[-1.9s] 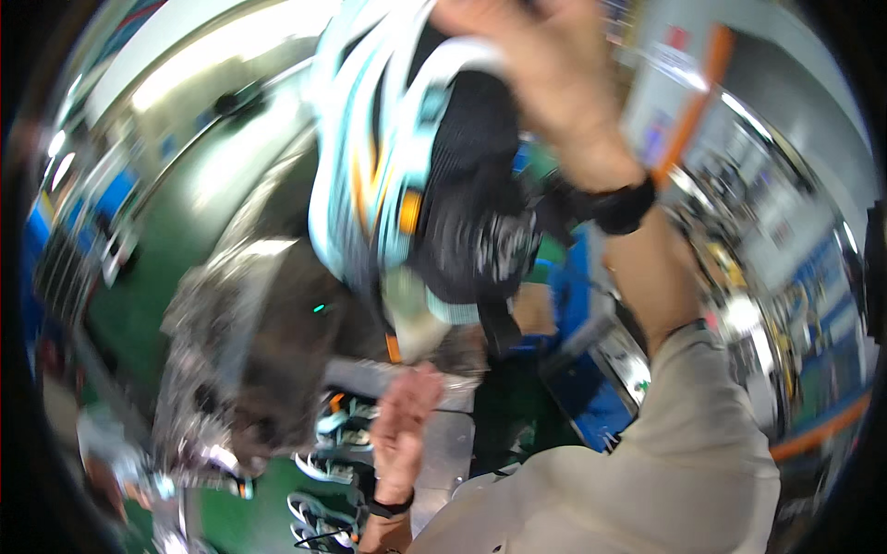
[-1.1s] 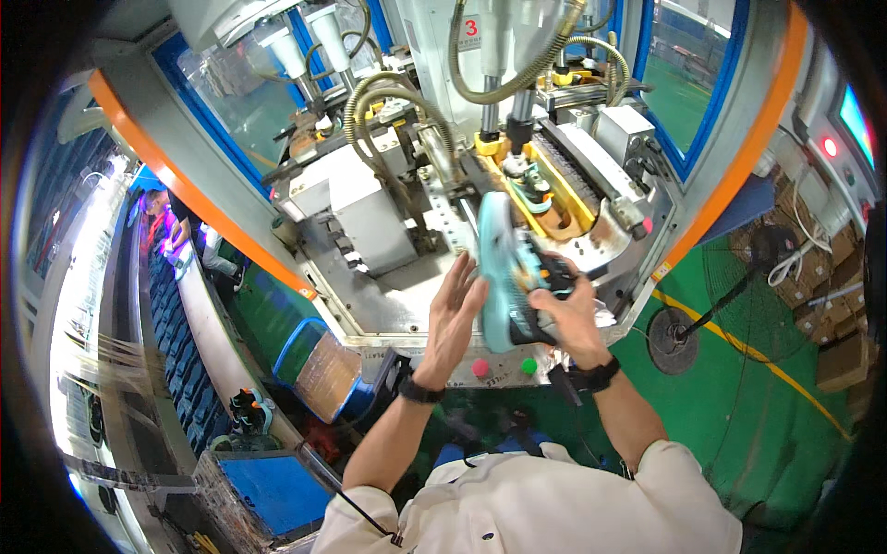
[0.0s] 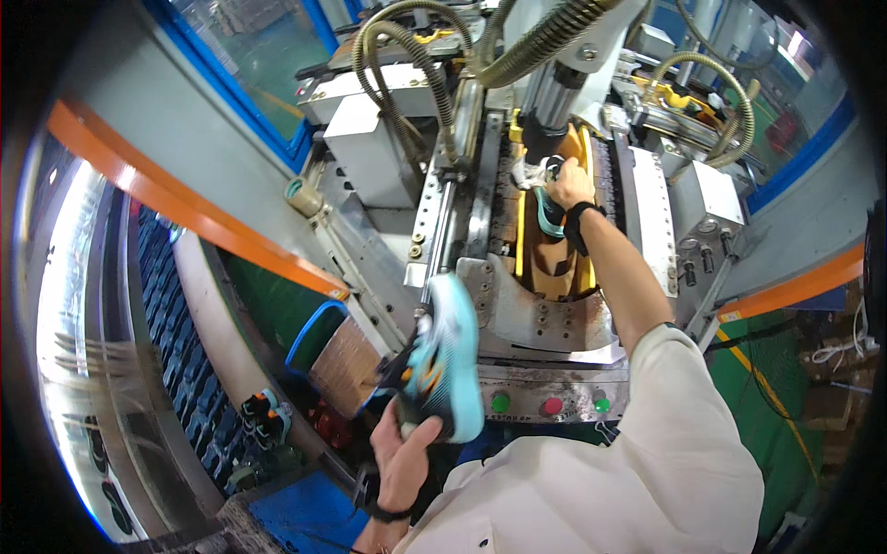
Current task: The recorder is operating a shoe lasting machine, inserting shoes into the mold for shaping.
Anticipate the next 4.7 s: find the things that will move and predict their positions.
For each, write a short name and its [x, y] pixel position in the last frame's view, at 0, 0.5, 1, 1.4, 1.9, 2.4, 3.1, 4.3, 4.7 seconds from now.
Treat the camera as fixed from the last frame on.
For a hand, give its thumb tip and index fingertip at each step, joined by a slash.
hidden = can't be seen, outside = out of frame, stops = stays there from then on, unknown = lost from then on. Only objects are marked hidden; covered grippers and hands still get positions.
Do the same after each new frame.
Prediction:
black and mint sneaker: [550, 201] [545, 224] [545, 224] hidden hidden hidden hidden hidden hidden
black and mint sneaker: [437, 360] [400, 502] outside outside stops
black and mint sneaker: hidden hidden hidden hidden hidden hidden hidden [742, 265] [610, 196]
black and mint sneaker: hidden hidden hidden hidden hidden hidden hidden [584, 189] [536, 313]
left hand: [436, 419]/[422, 391] [428, 514]/[422, 506] outside outside outside outside outside [589, 202]/[571, 192] [529, 362]/[513, 331]
right hand: [551, 179]/[564, 171] [481, 364]/[475, 358] [448, 354]/[440, 348] outside unknown

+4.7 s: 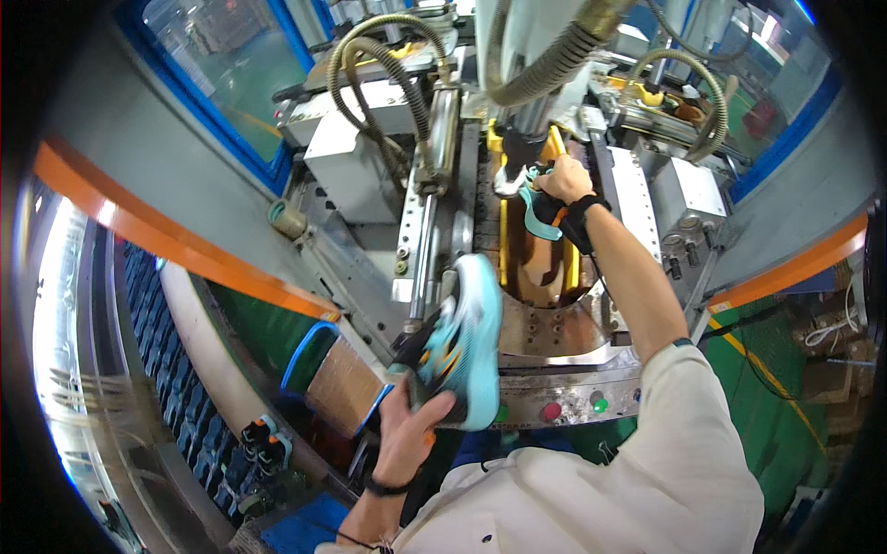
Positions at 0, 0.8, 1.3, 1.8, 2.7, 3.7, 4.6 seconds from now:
black and mint sneaker: [543, 204] [515, 341] [515, 341] hidden hidden hidden hidden
black and mint sneaker: [457, 343] [424, 543] outside outside hidden hidden hidden
black and mint sneaker: hidden hidden hidden hidden hidden [752, 308] [586, 193]
black and mint sneaker: hidden hidden hidden hidden hidden [660, 209] [496, 379]
left hand: [448, 396]/[439, 362] [438, 553]/[434, 545] outside outside outside [671, 226]/[636, 215] [488, 445]/[464, 403]
right hand: [538, 185]/[559, 167] [474, 383]/[470, 382] [297, 436]/[285, 427] unknown

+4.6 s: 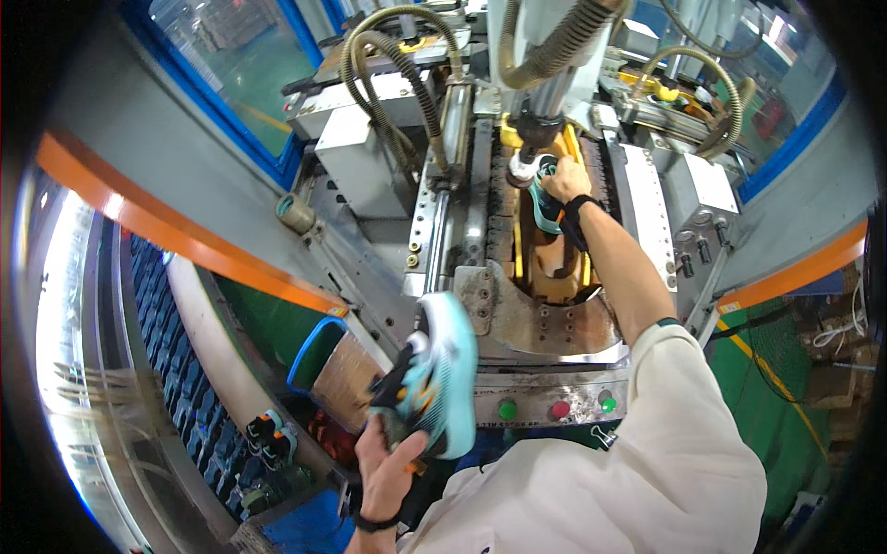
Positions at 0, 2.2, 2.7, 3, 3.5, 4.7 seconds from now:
black and mint sneaker: hidden [138, 540] hidden outside [678, 395] [589, 202]
black and mint sneaker: hidden hidden hidden hidden [717, 283] [568, 384]
left hand: [422, 436]/[406, 397] outside outside outside [633, 381]/[615, 346] [513, 429]/[497, 398]

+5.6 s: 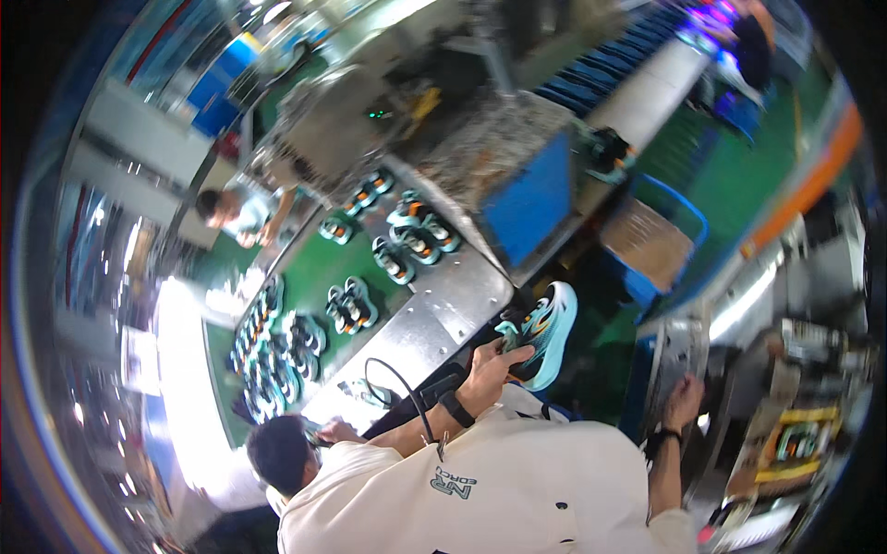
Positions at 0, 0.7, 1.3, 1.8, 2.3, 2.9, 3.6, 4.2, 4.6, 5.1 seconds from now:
black and mint sneaker: hidden hidden hidden hidden hidden [745, 553] [773, 479] [745, 383] [630, 373] [418, 348]
black and mint sneaker: [541, 337] [333, 272] [325, 240] [316, 261] stops
black and mint sneaker: hidden hidden [272, 79] [290, 68] [403, 127] [714, 542] outside [772, 469] [777, 480] [777, 480]
left hand: [529, 349]/[531, 342] [341, 274]/[343, 280] [344, 256]/[328, 258] [382, 248]/[390, 247] [414, 150]/[485, 152] [725, 521]/[740, 497] [766, 477]/[771, 467] [678, 373]/[684, 356] [590, 379]/[593, 367] [426, 357]/[425, 356]
right hand: [685, 383]/[689, 375] [347, 27]/[334, 18] [284, 86]/[270, 73] [300, 54]/[307, 38] [426, 25]/[443, 6] [699, 548]/[714, 548] unknown

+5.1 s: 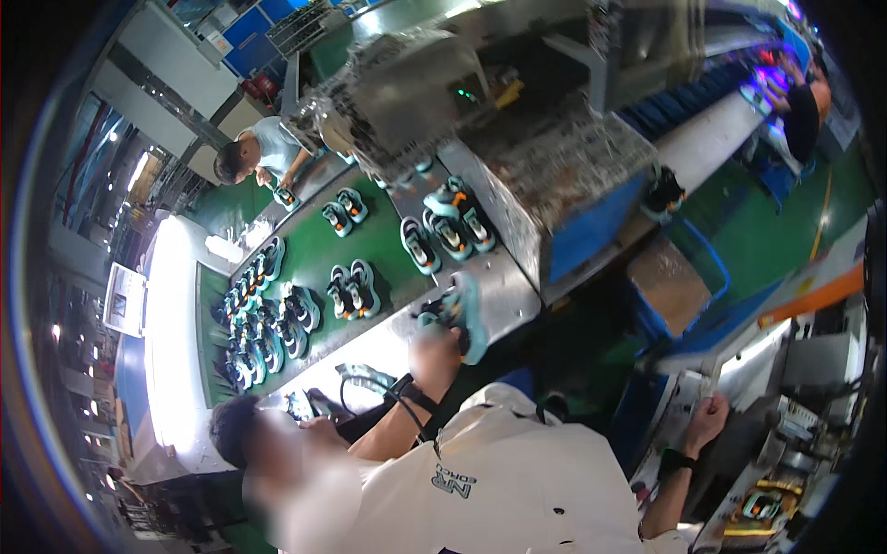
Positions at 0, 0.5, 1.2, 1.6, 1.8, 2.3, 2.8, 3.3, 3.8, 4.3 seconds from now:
black and mint sneaker: [456, 319] [396, 260] [402, 253] [387, 249] [390, 242] [395, 270] hidden hidden hidden hidden
black and mint sneaker: hidden outside outside outside outside [410, 7] [578, 169] [737, 511] outside [744, 548]
left hand: [457, 331]/[454, 329] [415, 281]/[400, 278] [425, 286]/[407, 282] [423, 272]/[401, 271] [424, 270]/[404, 267] [421, 284]/[402, 280] [501, 139]/[588, 181] [725, 523]/[746, 501] [749, 520]/[769, 489] [750, 509]/[748, 504]
right hand: [708, 399]/[715, 393] [557, 18]/[559, 12] outside outside outside [397, 11]/outside [613, 130]/[585, 73] [718, 539]/[735, 544] outside outside

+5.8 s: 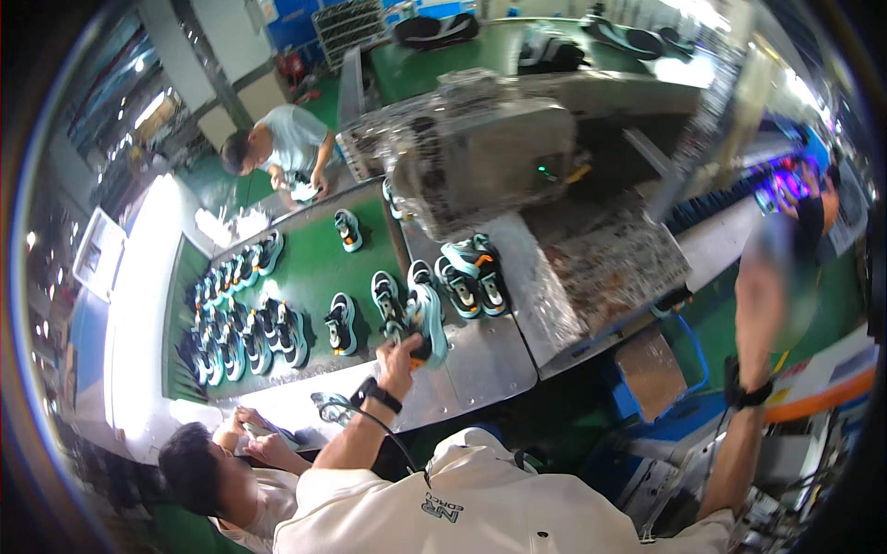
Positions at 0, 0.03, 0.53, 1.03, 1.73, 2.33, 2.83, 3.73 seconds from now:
black and mint sneaker: [421, 321] [413, 312] [376, 230] hidden hidden hidden hidden hidden
black and mint sneaker: hidden hidden hidden hidden hidden outside outside [662, 501]
black and mint sneaker: [550, 51] [550, 51] [542, 43] [529, 32] [690, 501] outside hidden outside
left hand: [417, 337]/[415, 334] [413, 326]/[411, 325] [388, 240]/[382, 243] [417, 275]/[425, 273] [671, 479]/[684, 478] outside outside [629, 501]/[633, 485]
right hand: [747, 273]/[751, 259] [741, 243]/[743, 223] [582, 54]/[558, 34] [559, 45]/[552, 17] [720, 528]/[730, 502] outside unknown

